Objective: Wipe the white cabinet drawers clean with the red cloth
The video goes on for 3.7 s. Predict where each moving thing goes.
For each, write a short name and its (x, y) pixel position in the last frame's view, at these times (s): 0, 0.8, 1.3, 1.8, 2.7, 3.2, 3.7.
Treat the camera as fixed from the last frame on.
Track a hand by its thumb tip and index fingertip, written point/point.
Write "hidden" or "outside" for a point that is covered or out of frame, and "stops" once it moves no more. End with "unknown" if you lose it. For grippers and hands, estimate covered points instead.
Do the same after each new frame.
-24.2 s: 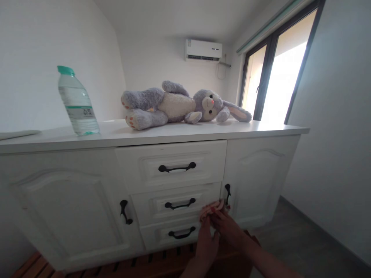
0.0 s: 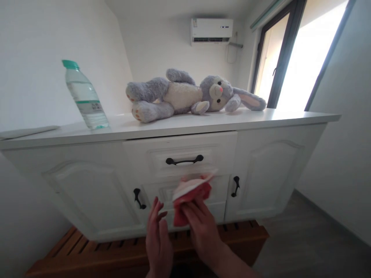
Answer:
red and pink cloth: (191, 196) (224, 185) (214, 209) (151, 208) (209, 187) (189, 207) (173, 190)
left hand: (163, 216)/(160, 202) (229, 200)/(227, 181) (220, 224)/(218, 213) (154, 213)/(152, 202) (219, 202)/(216, 184) (190, 222)/(196, 211) (177, 202)/(175, 189)
right hand: (188, 222)/(181, 207) (223, 193)/(216, 182) unknown

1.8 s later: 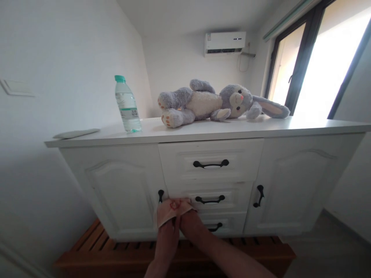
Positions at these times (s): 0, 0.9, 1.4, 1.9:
red and pink cloth: (174, 209) (233, 193) (210, 212) (197, 193)
left hand: (178, 215)/(175, 203) (246, 209)/(240, 190) (212, 228)/(217, 217) (201, 205)/(198, 192)
right hand: (174, 217)/(167, 208) (234, 204)/(228, 194) (213, 216)/(206, 207) (196, 205)/(192, 191)

